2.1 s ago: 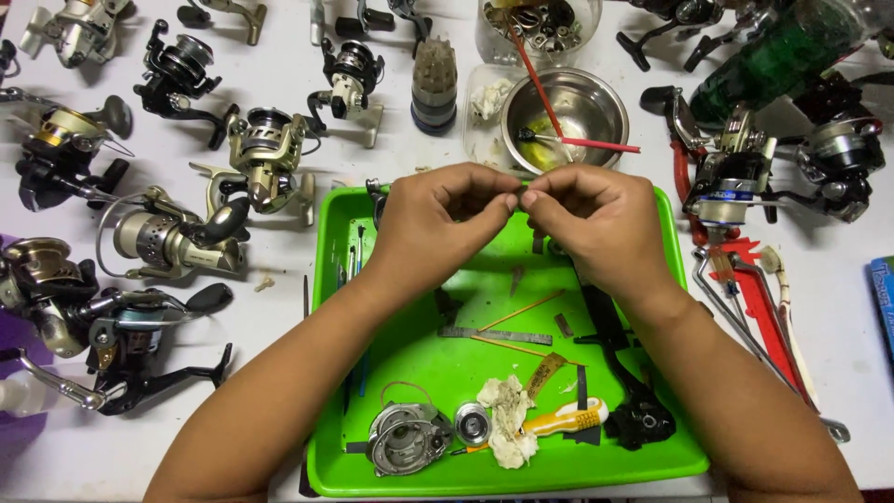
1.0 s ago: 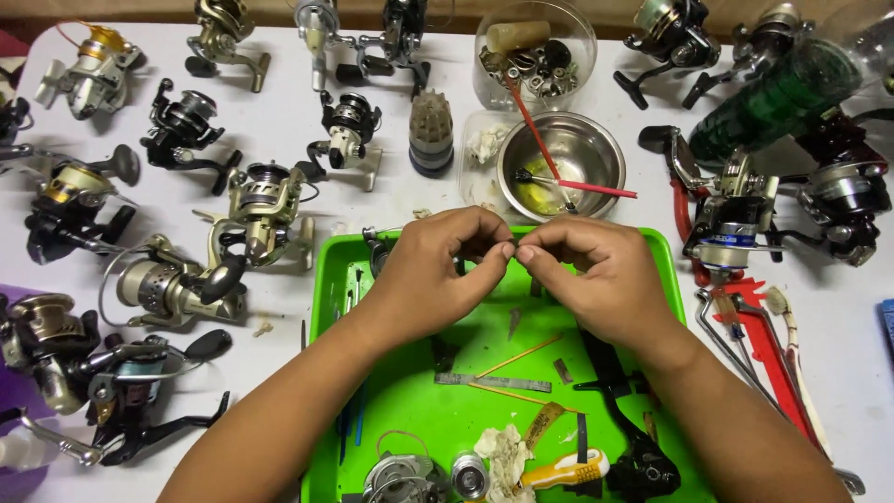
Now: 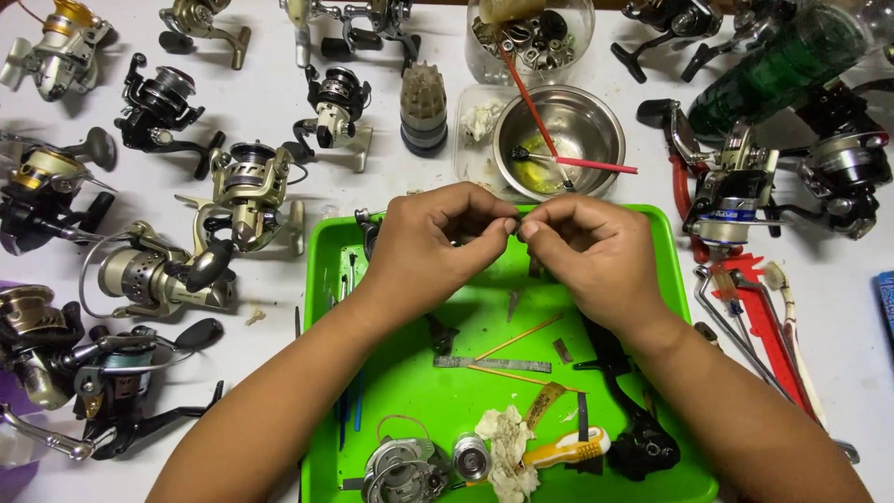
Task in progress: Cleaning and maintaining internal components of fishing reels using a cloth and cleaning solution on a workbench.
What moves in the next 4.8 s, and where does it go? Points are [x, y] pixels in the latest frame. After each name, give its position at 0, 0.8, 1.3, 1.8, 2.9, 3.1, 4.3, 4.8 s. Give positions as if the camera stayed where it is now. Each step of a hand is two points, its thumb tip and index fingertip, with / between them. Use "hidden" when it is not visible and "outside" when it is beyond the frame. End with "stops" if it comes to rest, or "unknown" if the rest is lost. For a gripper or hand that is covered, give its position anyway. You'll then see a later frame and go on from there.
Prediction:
small dark reel part: [517, 222] [508, 228] [506, 231] [467, 187] [512, 221] [516, 226] stops
left hand: [503, 223]/[509, 213] [496, 234]/[499, 223] [495, 237]/[498, 225] [459, 190]/[444, 188] [503, 225]/[503, 202] [504, 223]/[507, 209] [500, 231]/[511, 216] [503, 232]/[512, 217]
right hand: [526, 226]/[524, 225] [520, 230]/[518, 231] [517, 235]/[516, 236] [467, 264]/[480, 182] [522, 225]/[518, 225] [521, 227]/[520, 234] [518, 222]/[517, 237] [519, 224]/[518, 244]

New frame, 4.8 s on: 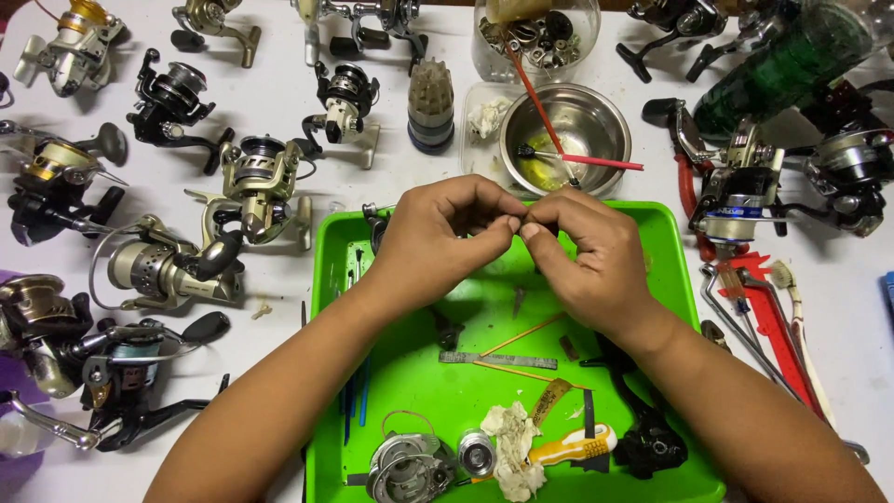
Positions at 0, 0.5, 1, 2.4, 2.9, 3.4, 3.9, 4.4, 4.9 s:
small dark reel part: [521, 222] [517, 222] [515, 220] [519, 216] [525, 204] [495, 178] [502, 187] stops
left hand: [510, 224]/[519, 209] [507, 225]/[520, 193] [506, 222]/[518, 194] [509, 224]/[520, 201] [519, 208]/[525, 194] [493, 184]/[488, 162] [498, 196]/[501, 174] stops
right hand: [526, 215]/[525, 235] [524, 216]/[518, 235] [522, 216]/[514, 232] [531, 212]/[526, 228] [531, 205]/[526, 215] [489, 197]/[492, 174] [507, 200]/[511, 184] [510, 200]/[508, 196] [508, 200]/[506, 195]

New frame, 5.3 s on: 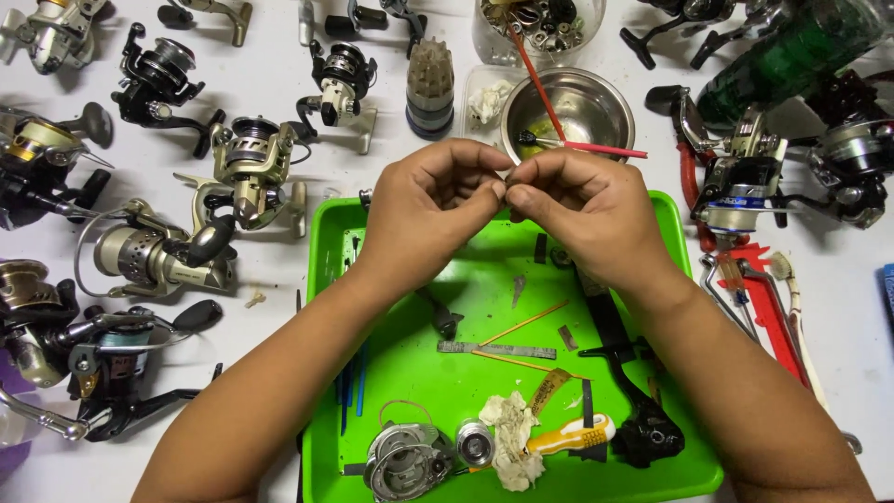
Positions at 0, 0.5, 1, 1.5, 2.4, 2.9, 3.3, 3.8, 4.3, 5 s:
right hand: [510, 194]/[509, 183] [515, 182]/[508, 182] [520, 178]/[516, 176] [522, 188]/[521, 183] [508, 195]/[510, 185] [508, 195]/[511, 186] [510, 192]/[511, 187] [511, 191]/[509, 188] [510, 185]/[507, 183] [517, 191]/[516, 181]

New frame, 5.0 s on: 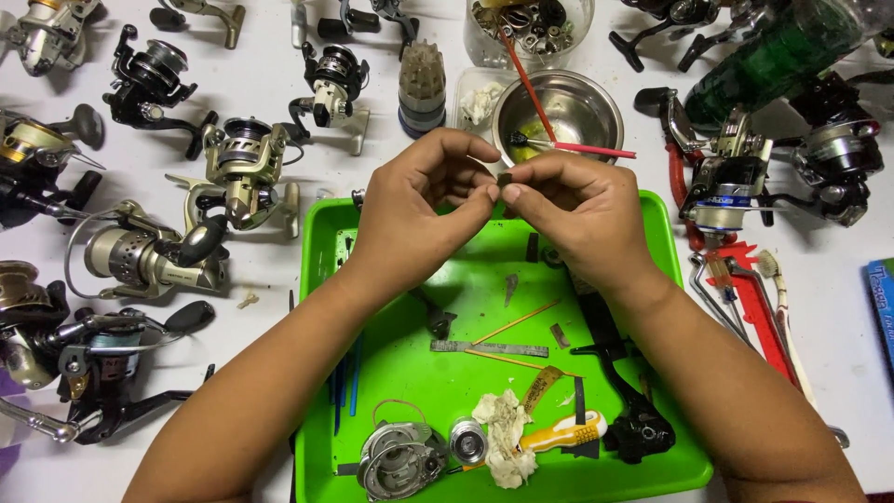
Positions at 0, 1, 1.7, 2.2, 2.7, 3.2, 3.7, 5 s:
left hand: [489, 191]/[494, 155] [490, 188]/[496, 159] [484, 189]/[490, 169] [493, 193]/[498, 178] [494, 195]/[494, 179] [486, 189]/[487, 177] [480, 187]/[479, 173] [482, 195]/[483, 183]

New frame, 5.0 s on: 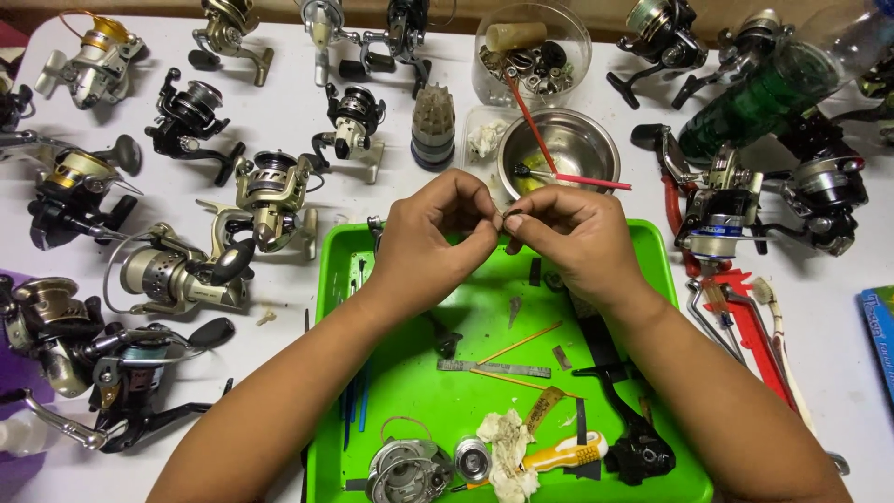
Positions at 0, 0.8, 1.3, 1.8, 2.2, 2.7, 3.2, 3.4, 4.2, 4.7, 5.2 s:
left hand: [487, 223]/[488, 213] [493, 221]/[485, 215] [495, 223]/[484, 218] [497, 224]/[486, 220] [497, 223]/[483, 219] [496, 224]/[482, 221] [497, 224]/[480, 222] [496, 223]/[479, 221] [493, 212]/[490, 197] [509, 220]/[510, 218] [501, 214]/[509, 221]

